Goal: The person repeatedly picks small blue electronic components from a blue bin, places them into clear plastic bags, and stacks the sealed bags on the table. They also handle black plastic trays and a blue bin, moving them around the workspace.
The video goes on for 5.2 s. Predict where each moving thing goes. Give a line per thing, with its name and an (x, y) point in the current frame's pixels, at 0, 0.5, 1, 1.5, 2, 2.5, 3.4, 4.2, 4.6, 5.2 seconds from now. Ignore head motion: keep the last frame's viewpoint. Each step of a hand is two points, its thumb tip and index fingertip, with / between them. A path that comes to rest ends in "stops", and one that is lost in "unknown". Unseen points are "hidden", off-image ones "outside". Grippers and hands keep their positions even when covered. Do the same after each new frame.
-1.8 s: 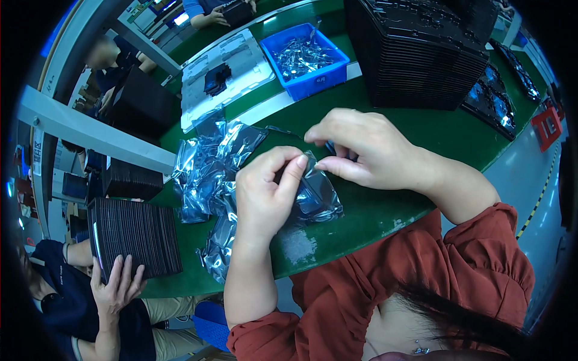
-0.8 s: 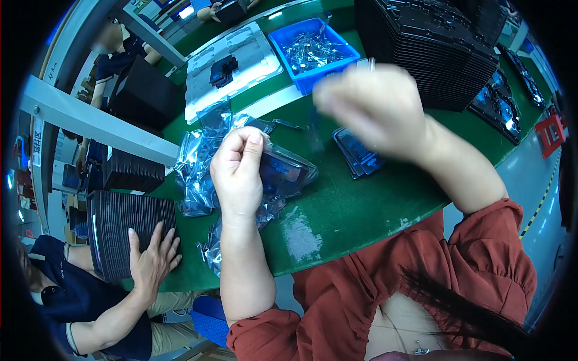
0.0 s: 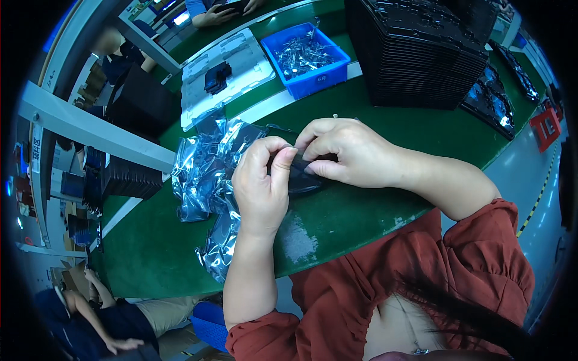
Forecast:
silver anti-static bag: (301, 178) (271, 179) (240, 207) hidden hidden hidden hidden hidden hidden hidden
bunch of empty silver bags: (206, 170) (206, 170) (206, 170) (214, 185) (209, 209) (210, 212) (222, 208) (241, 203) (229, 204) (210, 287)
blue and black component: (302, 171) (351, 137) (350, 150) stops
left hand: (290, 148)/(284, 148) (245, 143)/(247, 145) (203, 198)/(163, 184) (269, 224)/(206, 189) (258, 218)/(198, 191) (230, 221)/(221, 211) (229, 224)/(217, 211) (242, 233)/(231, 223) (239, 224)/(188, 206) (221, 302)/(204, 300)
right hand: (311, 167)/(313, 162) (343, 109)/(348, 116) (319, 133)/(311, 110) (231, 176)/(196, 137) (234, 224)/(224, 226) (207, 216)/(199, 188) (220, 198)/(215, 197) (217, 153)/(185, 139) (205, 189)/(200, 185) (216, 280)/(203, 269)

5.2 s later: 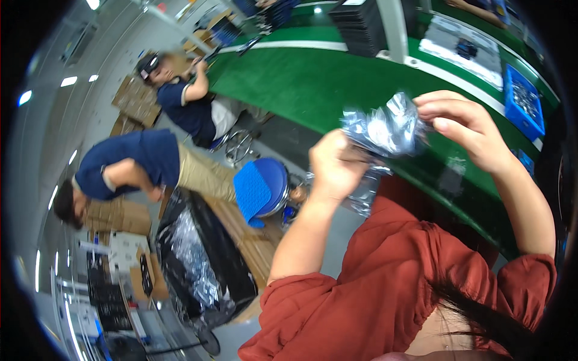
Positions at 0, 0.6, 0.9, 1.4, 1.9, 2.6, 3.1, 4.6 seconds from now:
bunch of empty silver bags: (379, 135) (175, 274) (186, 243) hidden hidden hidden hidden hidden
blue and black component: (466, 49) (466, 49) (466, 49) (466, 49) (463, 50) (464, 56) (489, 37) hidden
left hand: (373, 153)/(365, 137) (181, 271)/(177, 281) (187, 268)/(180, 274) (286, 111)/(288, 102) (489, 150)/(491, 147) (490, 155)/(494, 156) (486, 147)/(490, 146) (473, 128)/(476, 128)
right hand: (439, 127)/(422, 115) (431, 225)/(423, 214) (440, 229)/(432, 217) (460, 224)/(455, 210) (474, 60)/(470, 50) (463, 62)/(459, 39) (500, 56)/(483, 20) unknown

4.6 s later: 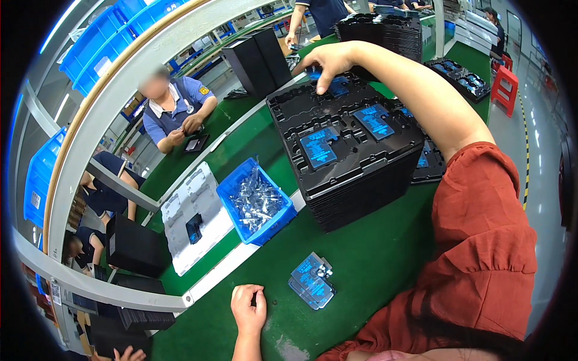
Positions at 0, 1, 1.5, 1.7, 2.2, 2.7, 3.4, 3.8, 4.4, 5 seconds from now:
black compartment tray: (343, 125) (338, 117) (340, 105) (339, 96) (443, 100) (428, 132) (430, 133) (434, 133) (442, 142) (442, 142)
blue and black component: (313, 74) (292, 103) (290, 100) (288, 88) (415, 76) (403, 108) (400, 107) hidden hidden hidden
blue and black component: (319, 147) (317, 132) (309, 124) (303, 110) (419, 105) (410, 139) (412, 137) (417, 136) hidden hidden
blue and black component: (374, 122) (371, 114) (361, 92) (357, 85) (461, 111) (445, 141) (445, 137) (446, 135) hidden hidden
blue and black component: (338, 86) (335, 85) (331, 69) (332, 62) (447, 76) (433, 109) (428, 107) (430, 107) hidden hidden
left hand: (259, 292)/(259, 291) (258, 288)/(259, 288) (257, 286)/(258, 285) (256, 286)/(256, 284) (252, 288)/(252, 287) (250, 288)/(251, 286) (254, 288)/(253, 286) (257, 288)/(257, 284) (270, 287)/(269, 280) (275, 288)/(273, 282)
right hand: (325, 95)/(295, 74) (387, 116)/(391, 95) (388, 89)/(382, 77) (392, 83)/(385, 70) (480, 117)/(476, 104) (466, 145)/(465, 133) (466, 141)/(463, 132) (468, 141)/(468, 133) (276, 290)/(259, 284) (204, 229)/(193, 208)

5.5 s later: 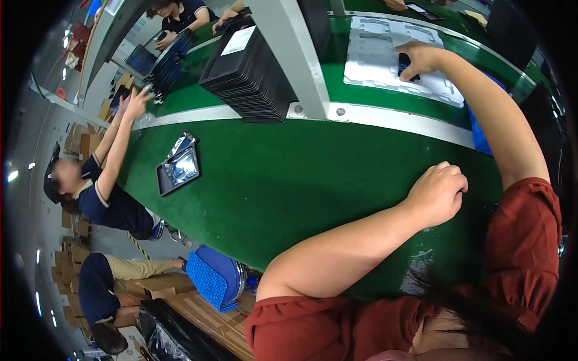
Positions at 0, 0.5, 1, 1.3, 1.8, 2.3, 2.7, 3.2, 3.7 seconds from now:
blue and black component: (407, 67) (420, 80) hidden hidden hidden hidden hidden hidden hidden
small stack of blue and black components: (407, 65) (419, 78) hidden hidden hidden hidden hidden hidden hidden
left hand: (456, 193)/(460, 190) (451, 190)/(454, 185) (343, 140)/(344, 137) (284, 144)/(284, 144) (198, 151)/(200, 147) (174, 164)/(174, 164) (189, 168)/(184, 167) (203, 173)/(200, 174) (207, 173)/(203, 174)
right hand: (405, 81)/(397, 48) (426, 101)/(400, 56) unknown

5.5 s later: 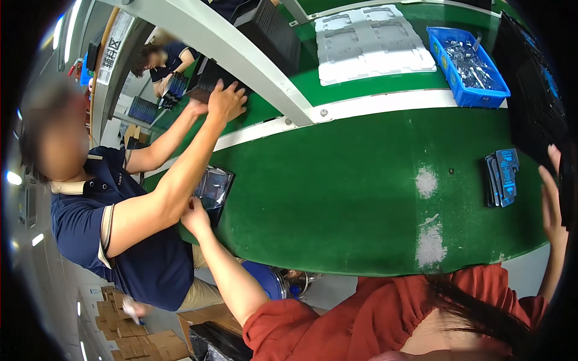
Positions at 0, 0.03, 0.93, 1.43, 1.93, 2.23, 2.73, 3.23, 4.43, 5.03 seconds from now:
silver anti-static bag with blue component: (213, 187) (215, 186) (421, 166) stops
silver anti-static bag: hidden hidden (203, 192) (207, 198) (211, 203) (274, 181) (455, 214) (442, 213) (465, 210) (475, 205)
blue and black component: hidden hidden hidden hidden hidden hidden (466, 217) (451, 214) (465, 205) (486, 203)
left hand: (195, 196)/(194, 198) (197, 197)/(198, 199) (229, 166)/(226, 161) (190, 187)/(184, 184) (216, 202)/(208, 208) (269, 197)/(260, 205) (444, 256)/(446, 241) (435, 187)/(426, 185) (450, 150)/(449, 160) (467, 157)/(464, 160)
right hand: (550, 195)/(544, 176) (550, 195)/(544, 176) (513, 246)/(511, 232) (512, 245)/(510, 232) (508, 243)/(509, 231) (507, 244)/(509, 233) (504, 244)/(506, 239) (517, 215)/(521, 210) (483, 284)/(494, 278) (498, 230)/(504, 218)

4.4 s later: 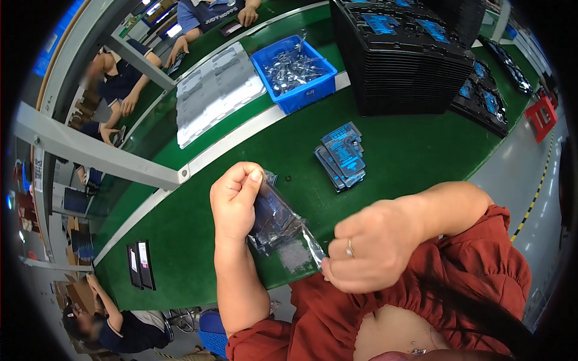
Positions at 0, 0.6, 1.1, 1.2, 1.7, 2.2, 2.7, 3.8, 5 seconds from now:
silver anti-static bag with blue component: (248, 193) (248, 193) (248, 193) (248, 193) (248, 193) (255, 194) (260, 195) (309, 232) (307, 241)
silver anti-static bag: (275, 217) (281, 209) (298, 205) (300, 202) (306, 204) (299, 210) (299, 210) hidden hidden
blue and black component: (273, 213) (277, 205) (293, 200) (295, 197) (304, 181) (342, 161) stops
left hand: (258, 170)/(262, 178) (263, 171)/(264, 174) (282, 178)/(280, 176) (285, 177)/(283, 175) (285, 173)/(285, 171) (272, 172)/(267, 161) (245, 180)/(238, 181) (310, 193)/(305, 195) (311, 199)/(310, 205)
right hand: (346, 272)/(357, 262) (313, 221)/(315, 207) (311, 193)/(309, 188) (311, 190)/(310, 184) (310, 167)/(311, 167) (331, 122)/(329, 113) (321, 143)/(318, 131) (317, 199)/(322, 192) (317, 209)/(323, 205)

